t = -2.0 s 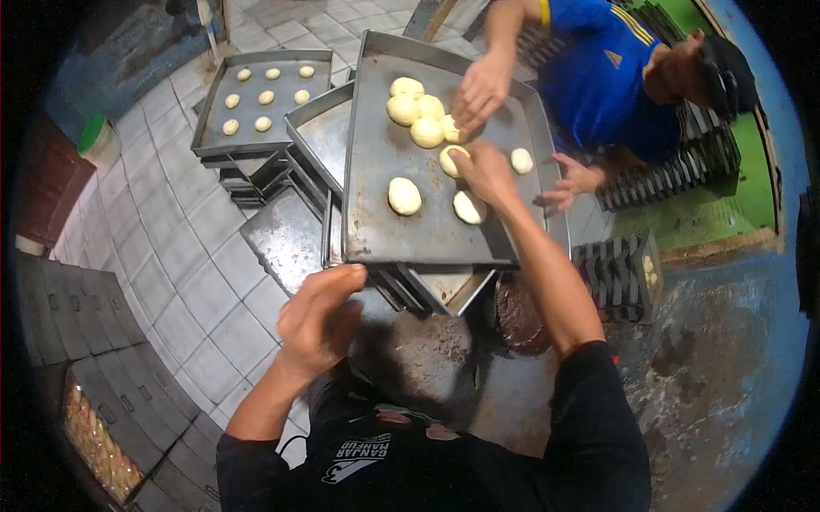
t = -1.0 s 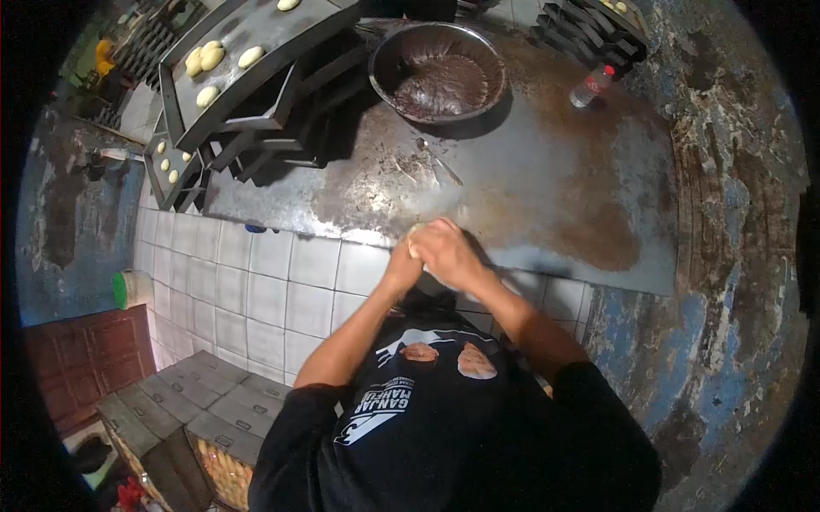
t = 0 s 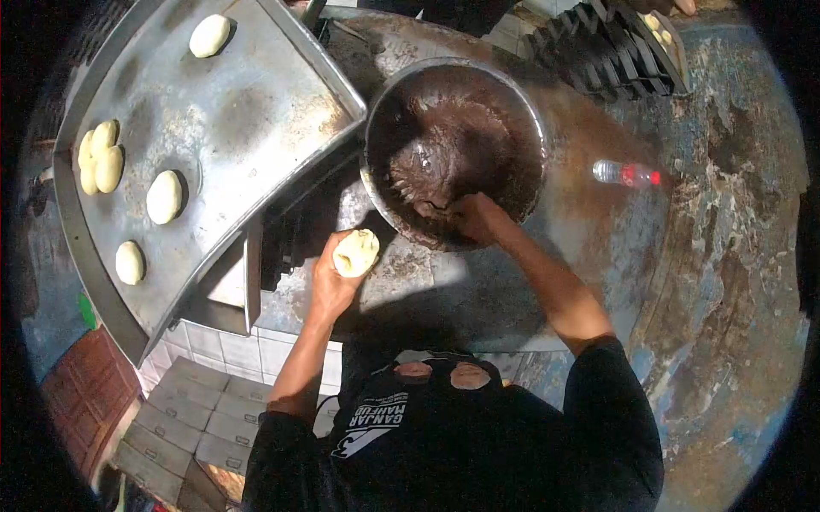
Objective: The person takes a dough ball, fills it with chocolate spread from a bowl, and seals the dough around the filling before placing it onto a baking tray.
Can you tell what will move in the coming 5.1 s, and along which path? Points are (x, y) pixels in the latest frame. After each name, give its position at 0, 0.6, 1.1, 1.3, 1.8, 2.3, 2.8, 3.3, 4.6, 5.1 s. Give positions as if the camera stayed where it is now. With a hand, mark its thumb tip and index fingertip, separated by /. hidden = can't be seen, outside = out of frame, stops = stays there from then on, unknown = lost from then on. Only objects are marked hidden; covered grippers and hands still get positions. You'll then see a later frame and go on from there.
pale dough ball: (356, 252) (409, 246) (447, 349) (468, 390) (469, 440) (372, 449) (159, 386) hidden (241, 104) (241, 104)
pale dough ball: hidden hidden hidden hidden hidden hidden hidden hidden (286, 439) (406, 400)
metal spoon: (442, 210) (427, 300) hidden hidden hidden hidden hidden hidden hidden (461, 377)
left hand: (375, 263)/(357, 233) (404, 250)/(391, 230) (466, 354)/(453, 333) (489, 395)/(483, 374) (487, 434)/(486, 419) (374, 467)/(377, 425) (132, 436)/(105, 360) (89, 361)/(83, 334) (249, 434)/(277, 425) (418, 392)/(419, 379)
right hand: (452, 215)/(451, 213) (438, 316)/(439, 298) (466, 376)/(460, 365) (508, 407)/(510, 402) (486, 451)/(486, 449) (396, 484)/(410, 485) (145, 401)/(142, 375) (201, 95)/(229, 30) (291, 446)/(287, 435) (407, 421)/(403, 412)

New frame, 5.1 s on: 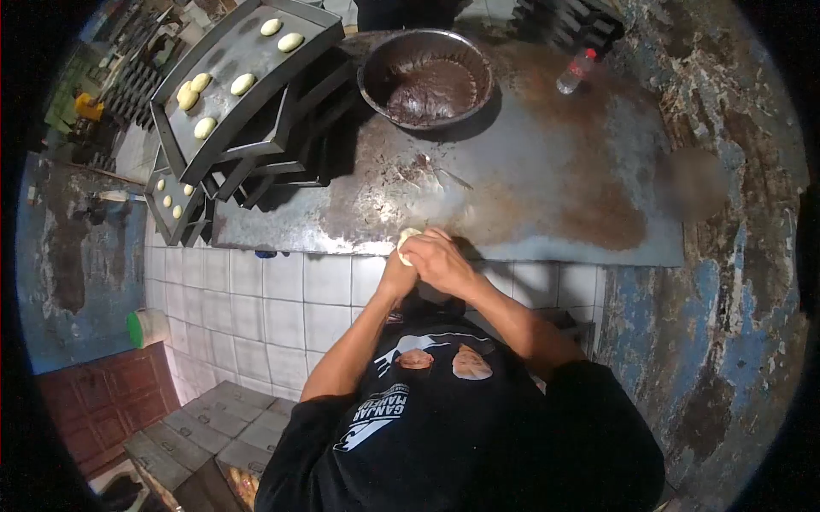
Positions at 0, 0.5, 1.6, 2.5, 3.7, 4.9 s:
pale dough ball: (407, 244) (373, 173) (394, 129) (450, 202) (313, 188) hidden
metal spoon: (442, 172) (400, 147) (385, 106) hidden hidden hidden
left hand: (425, 251)/(426, 239) (389, 168)/(377, 149) (384, 114)/(372, 106) (489, 191)/(484, 183) (240, 173)/(274, 138) (138, 199)/(131, 186)
right hand: (404, 251)/(400, 243) (419, 168)/(419, 166) (405, 133)/(399, 119) (487, 201)/(499, 176) (266, 173)/(260, 178) (189, 79)/(199, 69)

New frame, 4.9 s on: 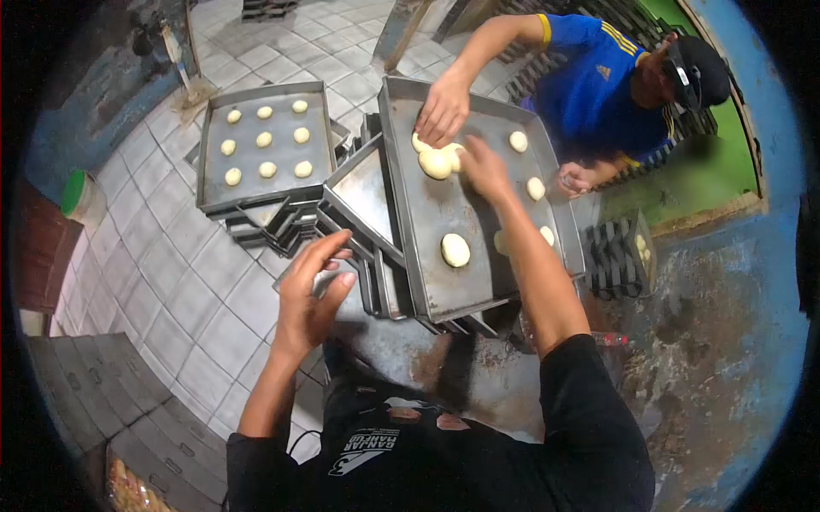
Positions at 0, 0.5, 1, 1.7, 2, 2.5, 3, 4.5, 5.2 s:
pale dough ball: (454, 156) (524, 361) (537, 442) (512, 376) (524, 345) (509, 326) (493, 326) (533, 391) (543, 447)
metal spoon: hidden hidden (564, 426) (507, 362) (543, 332) (529, 324) (534, 357) hidden hidden
left hand: (350, 276)/(344, 235) (520, 358)/(527, 342) (544, 431)/(538, 419) (519, 388)/(519, 365) (529, 353)/(532, 328) (518, 336)/(515, 318) (494, 333)/(499, 323) (531, 398)/(529, 377) (548, 448)/(551, 432)
right hand: (463, 146)/(468, 141) (536, 375)/(548, 359) (555, 444)/(554, 434) (507, 375)/(505, 372) (549, 341)/(546, 339) (543, 332)/(534, 332) (545, 365)/(543, 356) (547, 407)/(552, 394) (551, 454)/(560, 438)

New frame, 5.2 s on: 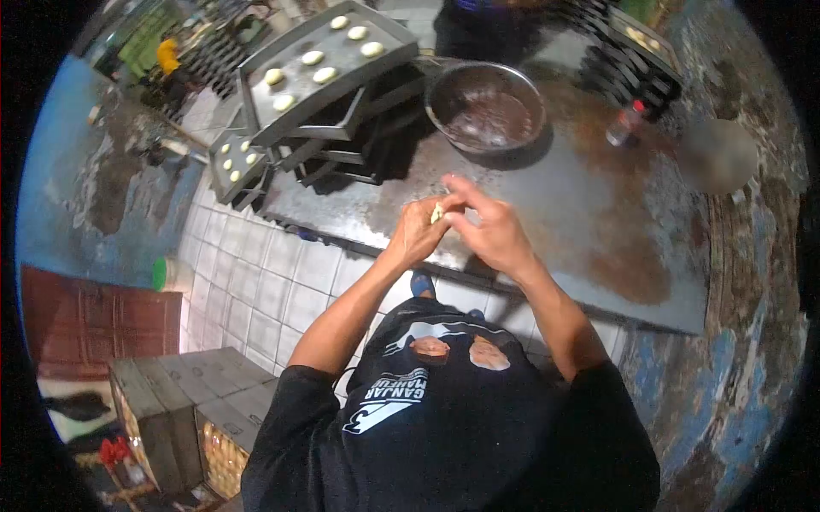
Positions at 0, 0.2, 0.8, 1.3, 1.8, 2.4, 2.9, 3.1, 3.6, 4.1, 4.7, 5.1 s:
pale dough ball: (437, 214) (409, 195) (231, 117) (272, 70) (298, 45) stops
pale dough ball: (274, 76) (274, 76) (274, 76) (274, 76) (275, 81) (368, 162) (415, 240) (423, 200) (415, 135) (412, 125) (432, 166) (443, 201)
metal spoon: hidden hidden (472, 194) (472, 194) (472, 194) (472, 194) (472, 194) (467, 196) (477, 146) (461, 138) (473, 192) (484, 193)
left hand: (460, 220)/(458, 196) (389, 165)/(427, 159) (222, 118)/(216, 108) (205, 191)/(207, 186) (204, 131)/(206, 122) (339, 133)/(352, 152) (425, 251)/(431, 243) (430, 208)/(433, 184) (427, 138)/(423, 121) (424, 123)/(417, 114) (434, 175)/(437, 155) (457, 212)/(455, 203)
right hand: (446, 217)/(447, 188) (396, 226)/(419, 178) (233, 105)/(233, 115) (288, 51)/(299, 47) (260, 80)/(268, 74) (355, 167)/(360, 157) (414, 221)/(416, 216) (467, 193)/(470, 189) (478, 127)/(477, 125) (464, 116)/(462, 112) (463, 176)/(464, 159) (472, 202)/(467, 176)

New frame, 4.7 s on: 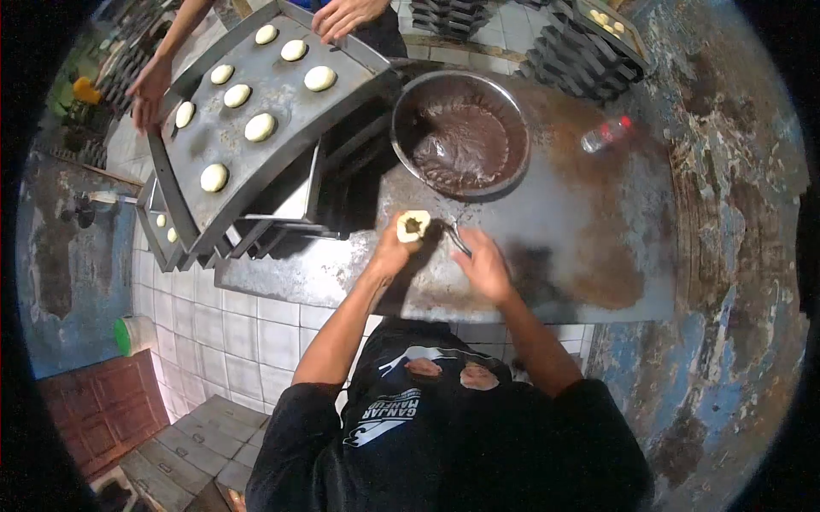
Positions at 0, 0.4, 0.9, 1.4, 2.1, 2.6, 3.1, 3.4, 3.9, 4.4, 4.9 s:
pale dough ball: (320, 78) (320, 78) (320, 78) (320, 78) (320, 78) (320, 78) (320, 78) (320, 78) (320, 78) (285, 100) (134, 142)
pale dough ball: (237, 95) (237, 95) (237, 95) (237, 95) (237, 95) (237, 95) (237, 95) (237, 95) (237, 95) (206, 117) (113, 187)
pale dough ball: (222, 74) (222, 74) (222, 74) (222, 74) (222, 74) (222, 74) (222, 74) (222, 74) (222, 74) (194, 93) (103, 188)
pale dough ball: (413, 227) (448, 297) (436, 364) (351, 346) (186, 132) (195, 148) (195, 147) (195, 147) (195, 147) (169, 164) (110, 226)
square metal baking tray: (250, 113) (250, 113) (250, 113) (250, 113) (250, 113) (250, 113) (250, 113) (250, 113) (250, 113) (223, 132) (129, 188)
left hand: (421, 245)/(420, 217) (470, 313)/(462, 295) (462, 369)/(466, 340) (368, 355)/(373, 344) (129, 261)/(117, 239) (157, 292)/(152, 279) (160, 298)/(155, 285) (157, 290)/(155, 276) (146, 260)/(167, 244) (157, 243)/(164, 241) (123, 258)/(126, 256)
right hand: (458, 248)/(458, 228) (492, 313)/(488, 290) (452, 384)/(448, 366) (366, 381)/(355, 357) (164, 155)/(175, 134) (161, 156)/(175, 145) (168, 131)/(175, 116) (166, 70)/(183, 66) (129, 70)/(151, 59) (298, 294)/(302, 279) (281, 266)/(281, 254)

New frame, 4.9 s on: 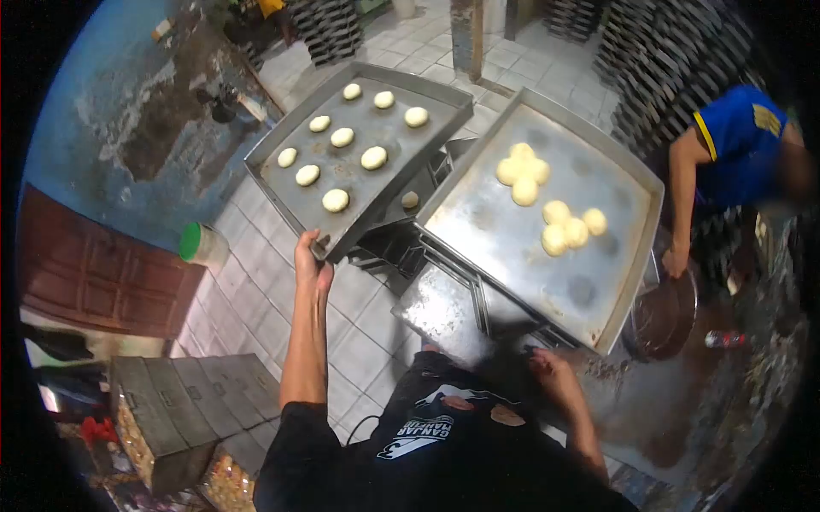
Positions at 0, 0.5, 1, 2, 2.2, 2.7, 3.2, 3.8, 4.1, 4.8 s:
pale dough ball: (415, 116) (403, 150) (414, 151) hidden hidden hidden hidden hidden hidden hidden
pale dough ball: (342, 137) (351, 161) (362, 163) hidden hidden hidden hidden hidden hidden hidden
pale dough ball: (319, 124) (328, 148) (342, 150) hidden hidden hidden hidden hidden hidden hidden
pale dough ball: (307, 175) (330, 189) (342, 192) hidden hidden hidden hidden hidden hidden hidden
pale dough ball: (593, 221) (593, 221) (593, 221) (583, 421) (564, 412) (587, 378) (588, 348) (617, 333) (592, 350) (604, 420)
metal spoon: (623, 392) (623, 392) (623, 392) (623, 392) (623, 392) (620, 372) (650, 337) (654, 358) (637, 393) (646, 433)
square metal baking tray: (348, 147) (358, 170) (367, 171) (348, 174) stops
left hand: (315, 231)/(318, 229) (354, 230)/(344, 228) (343, 224)/(334, 228) (618, 461)/(614, 459) (576, 445)/(581, 433) (622, 403)/(625, 375) (628, 355)/(627, 331) (644, 343)/(648, 325) (618, 382)/(623, 360) (639, 472)/(644, 451)
right hand: (535, 368)/(535, 355) (493, 345)/(501, 338) (616, 216)/(608, 236) (607, 478)/(614, 466) (592, 452)/(601, 443) (612, 390)/(612, 388) (653, 345)/(652, 349) (650, 373)/(654, 362) (636, 403)/(640, 393) (636, 465)/(639, 453)

